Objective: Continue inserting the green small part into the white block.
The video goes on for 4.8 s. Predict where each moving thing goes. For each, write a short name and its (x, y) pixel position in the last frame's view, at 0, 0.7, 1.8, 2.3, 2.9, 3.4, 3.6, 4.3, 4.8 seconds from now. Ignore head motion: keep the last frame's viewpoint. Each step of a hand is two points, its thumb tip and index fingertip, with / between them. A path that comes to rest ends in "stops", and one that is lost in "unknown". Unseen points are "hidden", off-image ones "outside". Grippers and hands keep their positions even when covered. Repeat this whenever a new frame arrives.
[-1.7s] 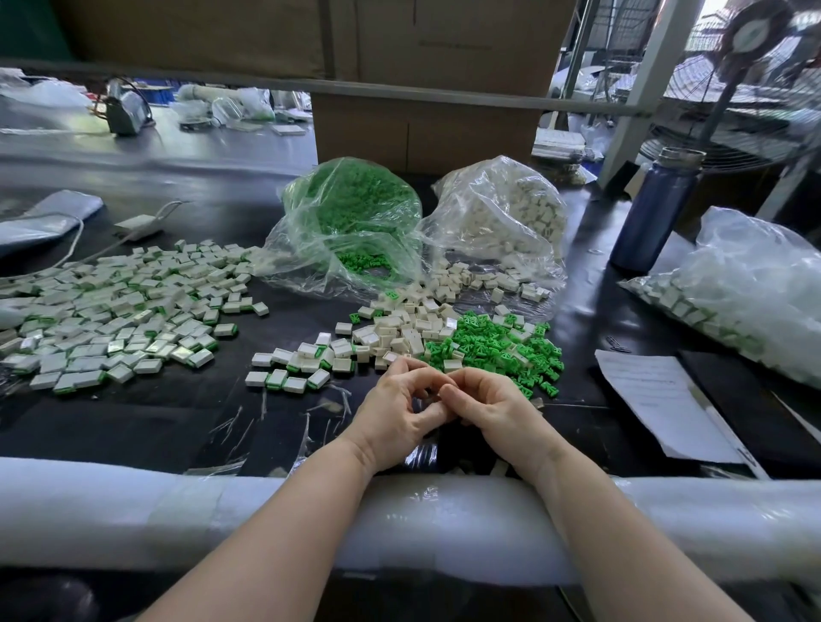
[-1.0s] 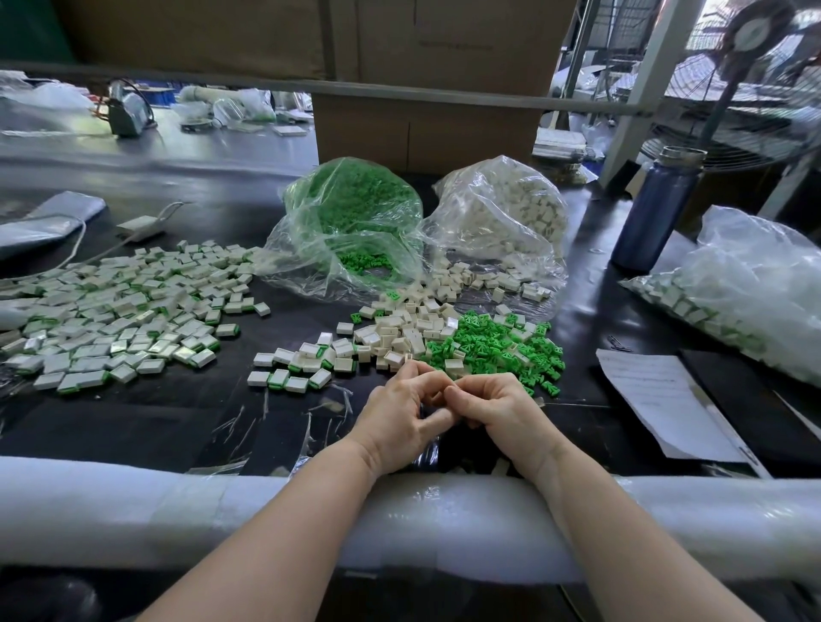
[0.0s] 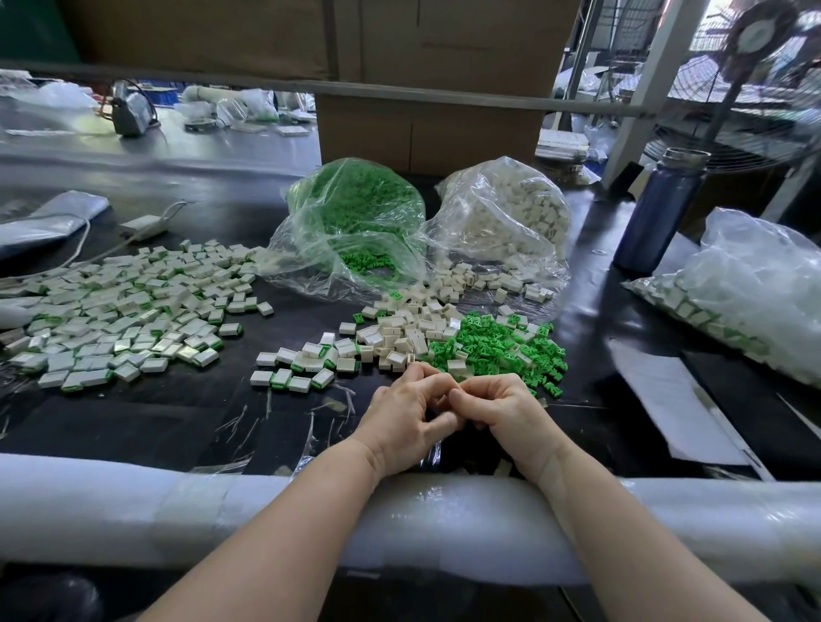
white block with green insert: hidden (445, 386) hidden (310, 377) stops
left hand: (460, 413)/(468, 405) (452, 390)/(448, 390) (374, 364)/(360, 343) (382, 371)/(354, 354) (412, 369)/(418, 357) (425, 376)/(419, 369) (435, 386)/(435, 383) (450, 392)/(454, 382) (450, 394)/(454, 387)
right hand: (445, 396)/(440, 412) (451, 384)/(445, 377) (477, 368)/(481, 378) (490, 371)/(491, 377) (457, 386)/(453, 371) (453, 380)/(458, 368) (454, 386)/(464, 377) (455, 386)/(457, 382) (455, 389)/(456, 389)

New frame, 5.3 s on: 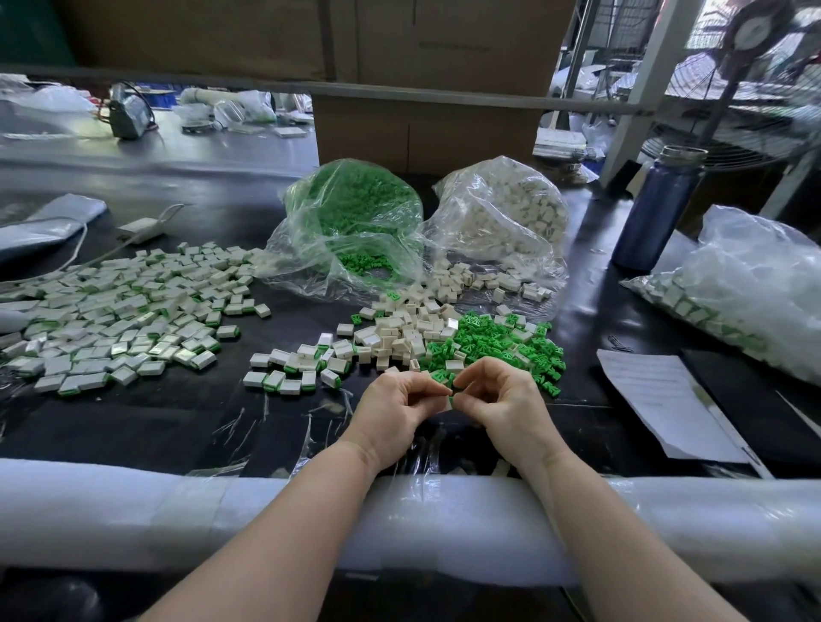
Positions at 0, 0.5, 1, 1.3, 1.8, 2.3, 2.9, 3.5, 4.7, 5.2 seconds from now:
left hand: (446, 397)/(458, 390) (447, 410)/(455, 406) (459, 408)/(460, 390) (446, 388)/(450, 385) (446, 401)/(455, 401) (454, 399)/(453, 389) (444, 390)/(452, 402) (458, 405)/(448, 386) (450, 402)/(450, 396) (449, 390)/(450, 387)
right hand: (449, 400)/(453, 389) (448, 415)/(453, 403) (449, 399)/(457, 390) (454, 383)/(454, 388) (449, 392)/(452, 403) (451, 384)/(453, 387) (449, 386)/(452, 395) (454, 386)/(452, 382) (446, 399)/(450, 408) (442, 389)/(450, 392)

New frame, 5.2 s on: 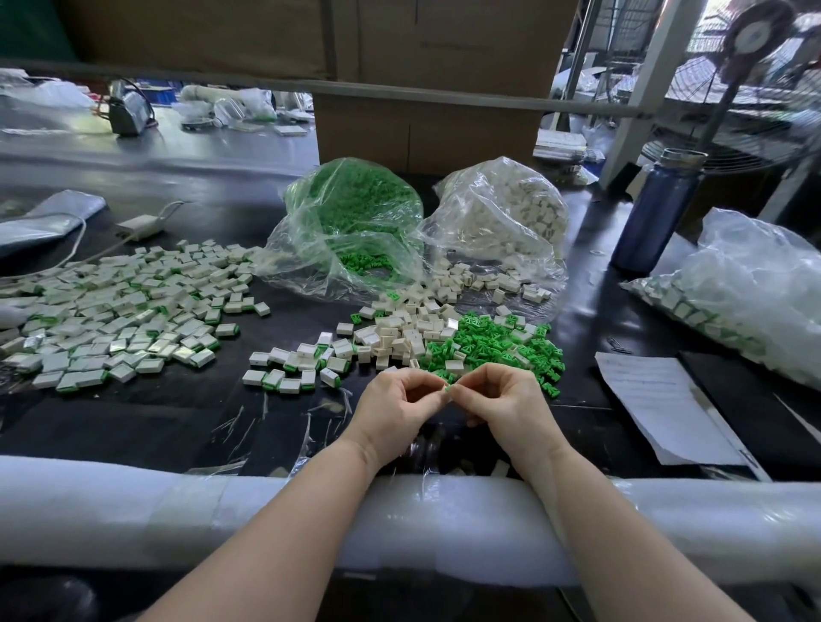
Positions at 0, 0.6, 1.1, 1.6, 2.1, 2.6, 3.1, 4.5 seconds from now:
small white block: (445, 392) (444, 392) (442, 390) (440, 388) (439, 386) (436, 379) hidden (319, 374)
left hand: (449, 390)/(450, 387) (451, 393)/(457, 387) (448, 404)/(464, 398) (449, 404)/(463, 398) (447, 384)/(452, 382) (440, 381)/(445, 377) (362, 356)/(343, 335) (404, 375)/(402, 358)
right hand: (442, 389)/(450, 392) (441, 377)/(429, 397) (439, 392)/(431, 402) (442, 388)/(435, 405) (447, 385)/(451, 384) (453, 376)/(456, 380) (464, 375)/(472, 382) (444, 385)/(445, 368)

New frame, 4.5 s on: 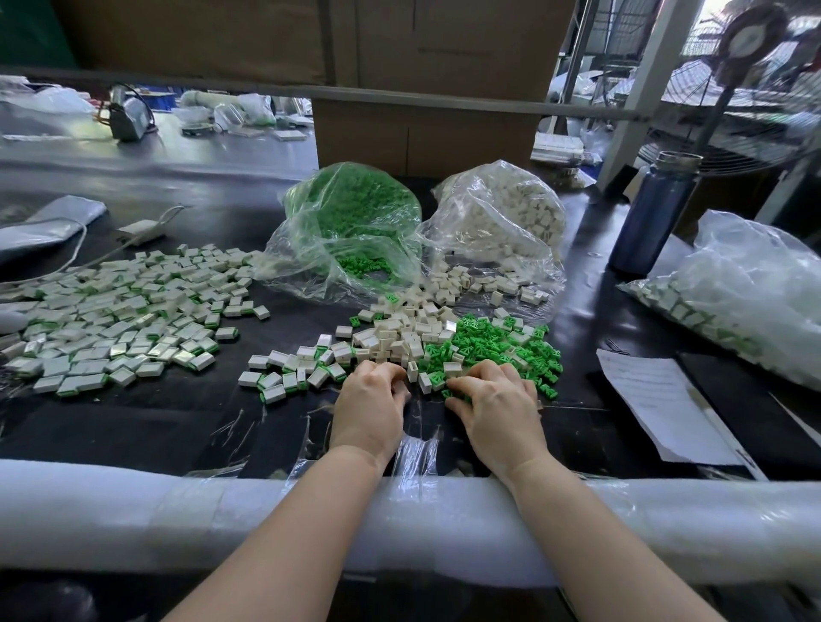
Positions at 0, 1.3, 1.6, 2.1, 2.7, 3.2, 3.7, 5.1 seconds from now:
small white block: hidden (423, 380) (422, 383) (429, 389) (429, 390) (428, 390) (429, 389) (442, 379)
left hand: (403, 378)/(401, 360) (425, 385)/(429, 365) (428, 389)/(432, 370) (432, 396)/(434, 383) (433, 396)/(434, 379) (433, 391)/(432, 381) (434, 388)/(432, 380) (448, 384)/(447, 376)
right hand: (442, 387)/(443, 370) (452, 389)/(457, 387) (453, 388)/(457, 387) (452, 390)/(458, 390) (450, 391)/(454, 391) (452, 389)/(456, 387) (452, 387)/(455, 385) (453, 373)/(454, 370)

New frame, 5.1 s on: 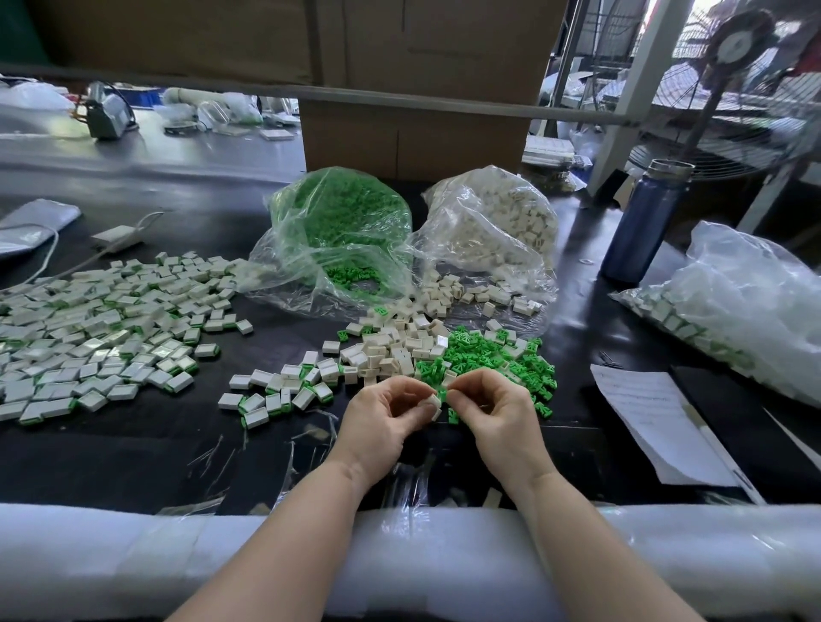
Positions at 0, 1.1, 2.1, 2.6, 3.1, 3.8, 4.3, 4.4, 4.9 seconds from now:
small green part: (443, 394) (442, 408) (440, 401) (451, 415) (441, 399) stops
right hand: (445, 394)/(445, 392) (440, 413)/(448, 400) (438, 406)/(436, 395) (450, 398)/(445, 399) (444, 402)/(442, 400) (439, 409)/(442, 417) (441, 398)/(442, 404) (441, 400)/(444, 408) (441, 405)/(443, 416)

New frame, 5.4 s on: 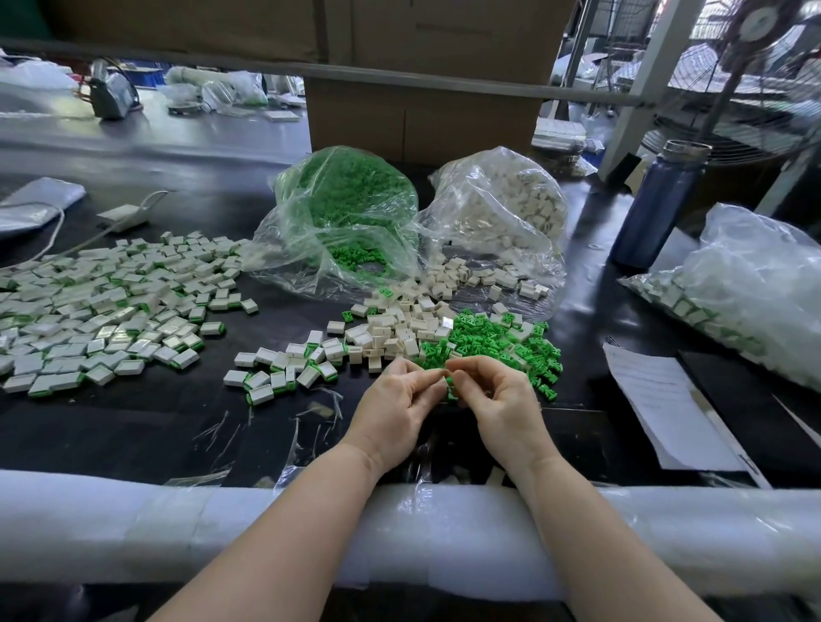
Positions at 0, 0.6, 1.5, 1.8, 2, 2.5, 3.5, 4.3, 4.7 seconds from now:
left hand: (445, 379)/(450, 362) (441, 384)/(445, 377) (441, 390)/(451, 385) (448, 396)/(460, 387) (446, 398)/(462, 393) (450, 406)/(461, 400) (451, 406)/(458, 401) (453, 409)/(457, 403) (460, 409)/(462, 402)
right hand: (452, 374)/(442, 369) (447, 380)/(449, 386) (442, 371)/(435, 376) (435, 380)/(424, 393) (436, 384)/(425, 396) (439, 387)/(428, 401) stops

